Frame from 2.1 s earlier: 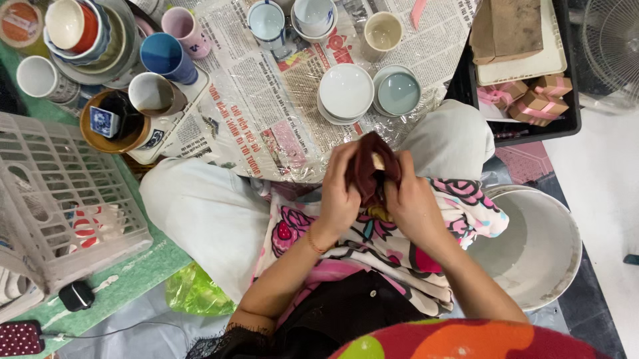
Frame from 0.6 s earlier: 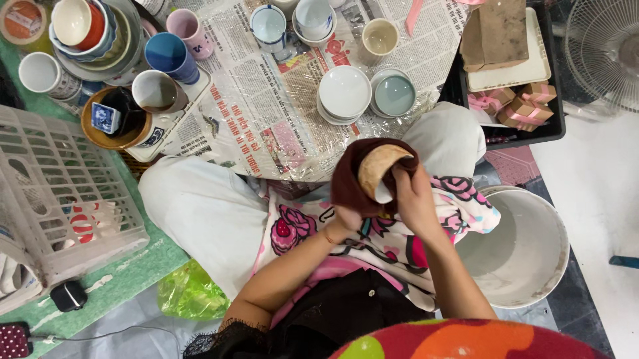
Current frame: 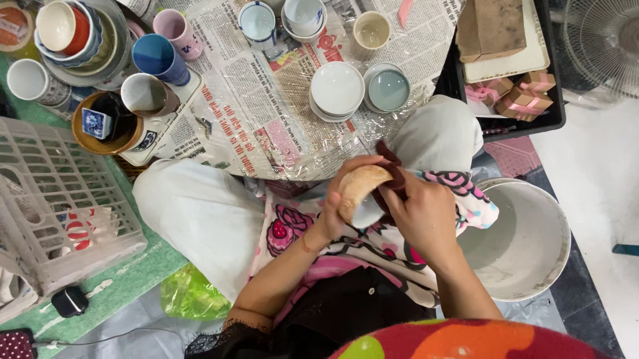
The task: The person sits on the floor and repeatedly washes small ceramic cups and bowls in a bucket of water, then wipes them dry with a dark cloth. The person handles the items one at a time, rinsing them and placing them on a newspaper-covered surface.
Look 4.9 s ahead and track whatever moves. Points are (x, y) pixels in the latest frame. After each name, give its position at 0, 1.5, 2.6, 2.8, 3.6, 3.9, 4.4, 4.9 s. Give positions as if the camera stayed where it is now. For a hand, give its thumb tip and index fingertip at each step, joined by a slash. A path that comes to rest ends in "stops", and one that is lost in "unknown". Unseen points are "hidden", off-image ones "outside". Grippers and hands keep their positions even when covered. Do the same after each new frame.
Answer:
dark maroon cloth: (391, 177) (368, 173) (370, 169) (382, 169) (379, 152) (426, 161) (363, 156) (351, 155)
tan speckled cup with white interior: (363, 193) (345, 164) (329, 155) (334, 157) (354, 181) (343, 166) (335, 157) (335, 152)
left hand: (335, 189)/(375, 160) (338, 162)/(348, 142) (306, 138)/(332, 129) (306, 140)/(334, 131) (345, 150)/(372, 158) (324, 137)/(361, 151) (331, 140)/(356, 137) (321, 142)/(341, 140)
right hand: (386, 188)/(391, 176) (360, 180)/(349, 167) (393, 150)/(371, 145) (400, 165)/(399, 147) (381, 159)/(379, 146) (414, 167)/(423, 146) (375, 183)/(371, 167) (339, 199)/(346, 177)

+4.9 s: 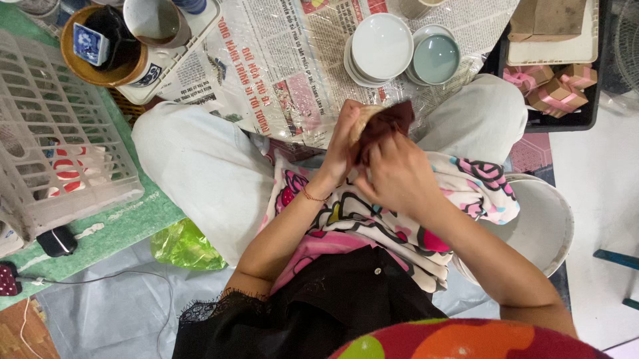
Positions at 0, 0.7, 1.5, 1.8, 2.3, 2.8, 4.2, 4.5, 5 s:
dark maroon cloth: (384, 128) (462, 146) (370, 123) (308, 138) (293, 110) (276, 101) (306, 87) (295, 99) (314, 87)
tan speckled cup with white interior: (365, 122) (357, 141) (326, 120) (277, 126) (268, 105) (247, 12) outside stops
left hand: (353, 107)/(374, 109) (328, 110)/(372, 119) (338, 141)/(319, 101) (270, 135)/(268, 117) (254, 104)/(253, 87) (252, 25)/(255, 22) (289, 5)/outside outside outside
right hand: (361, 174)/(374, 152) (500, 163)/(487, 130) (367, 114)/(374, 108) (317, 144)/(314, 111) (295, 110)/(288, 77) (273, 99)/(274, 80) (296, 89)/(297, 54) (314, 101)/(326, 89) outside

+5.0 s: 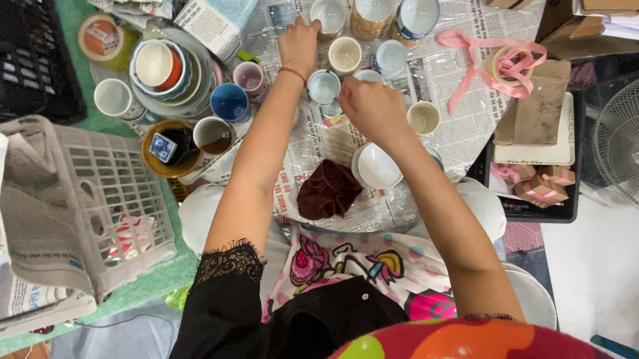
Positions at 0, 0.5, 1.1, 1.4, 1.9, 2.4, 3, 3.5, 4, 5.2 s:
tan speckled cup with white interior: (329, 17) (374, 33) (555, 295) (474, 277) (443, 261) (431, 253) (436, 243) (430, 265) (434, 256) (442, 250)
left hand: (312, 37)/(315, 29) (357, 66)/(356, 57) (520, 302)/(550, 274) (473, 266)/(471, 268) (455, 250)/(448, 235) (417, 246)/(414, 244) (418, 239)/(414, 235) (415, 261)/(414, 253) (420, 252)/(416, 241) (426, 253)/(423, 248)
right hand: (342, 96)/(349, 96) (405, 81)/(415, 65) (537, 287)/(532, 278) (466, 281)/(462, 282) (424, 264)/(423, 267) (425, 261)/(427, 250) (437, 253)/(443, 245) (419, 268)/(419, 269) (426, 256)/(425, 261) (436, 255)/(434, 258)

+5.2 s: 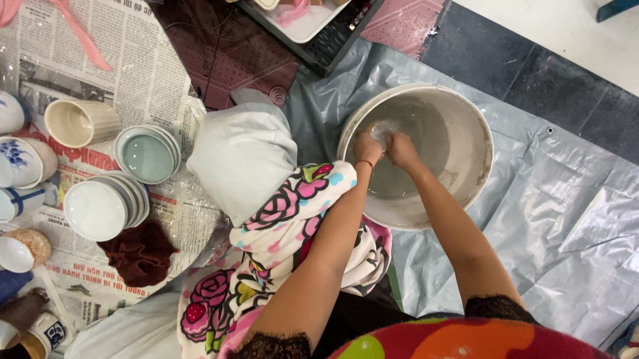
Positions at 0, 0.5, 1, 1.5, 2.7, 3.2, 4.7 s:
dark maroon cloth: (138, 253) (138, 253) (138, 253) (138, 253) (152, 235) (99, 318) (120, 295)
tan speckled cup with white interior: (380, 136) (382, 136) (431, 143) (453, 171) (163, 263) (185, 250) (119, 292)
left hand: (374, 146)/(371, 141) (385, 139)/(375, 132) (418, 141)/(425, 123) (445, 167)/(445, 154) (126, 248)/(126, 239) (63, 339)/(63, 323) (118, 296)/(73, 277)
right hand: (385, 140)/(387, 142) (387, 141)/(383, 132) (420, 157)/(445, 134) (446, 175)/(463, 172) (149, 260)/(165, 235) (174, 244)/(188, 226) (135, 339)/(93, 290)

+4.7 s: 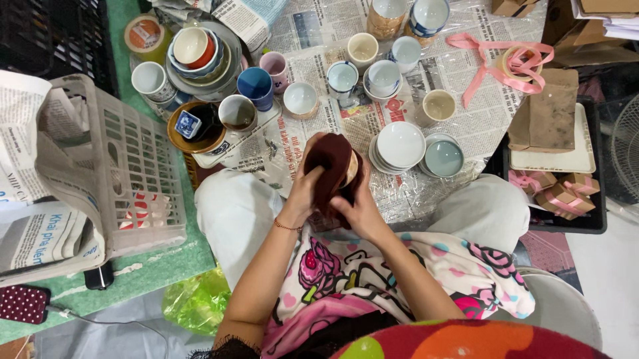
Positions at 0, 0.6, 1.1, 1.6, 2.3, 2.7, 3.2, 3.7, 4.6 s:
dark maroon cloth: (329, 170) (347, 179) (342, 173) (324, 181) (354, 202) (349, 199) (372, 196) (321, 189) (372, 178)
tan speckled cup with white interior: (349, 168) hidden hidden (348, 166) hidden hidden (309, 170) stops
left hand: (323, 169)/(324, 135) (331, 171)/(338, 157) (312, 167)/(334, 154) (288, 167)/(299, 157) (330, 171)/(333, 170) (303, 159)/(303, 139) (284, 143)/(317, 131) (293, 157)/(320, 155) (286, 156)/(307, 149)
right hand: (331, 197)/(355, 152) (362, 172)/(360, 156) (357, 169)/(354, 144) (347, 173)/(354, 161) (336, 188)/(349, 169) (323, 202)/(330, 175) (340, 213)/(341, 185) (320, 211)/(313, 183) (342, 187)/(357, 152)

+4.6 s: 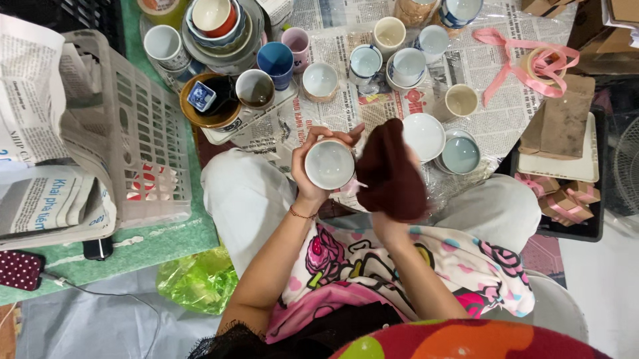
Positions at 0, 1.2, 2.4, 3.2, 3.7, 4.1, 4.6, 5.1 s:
dark maroon cloth: (391, 174) (327, 163) (359, 163) stops
tan speckled cup with white interior: (329, 164) hidden (318, 79) (326, 73) stops
tan speckled cup with white interior: (419, 4) (419, 4) (419, 4) (423, 8) (419, 10) (433, 34) (463, 82) (445, 192)
tan speckled cup with white interior: (413, 18) (413, 18) (413, 18) (410, 26) (407, 24) (419, 46) (445, 92) (402, 192)
left hand: (308, 143)/(331, 137) (335, 169)/(337, 145) (315, 87)/(312, 94) (340, 50)/(364, 39) outside outside (423, 86)/(434, 73) (404, 187)/(396, 186)
right hand: (361, 180)/(381, 146) (335, 152)/(343, 139) (329, 98)/(338, 69) (410, 34)/(420, 17) (406, 42)/outside unknown

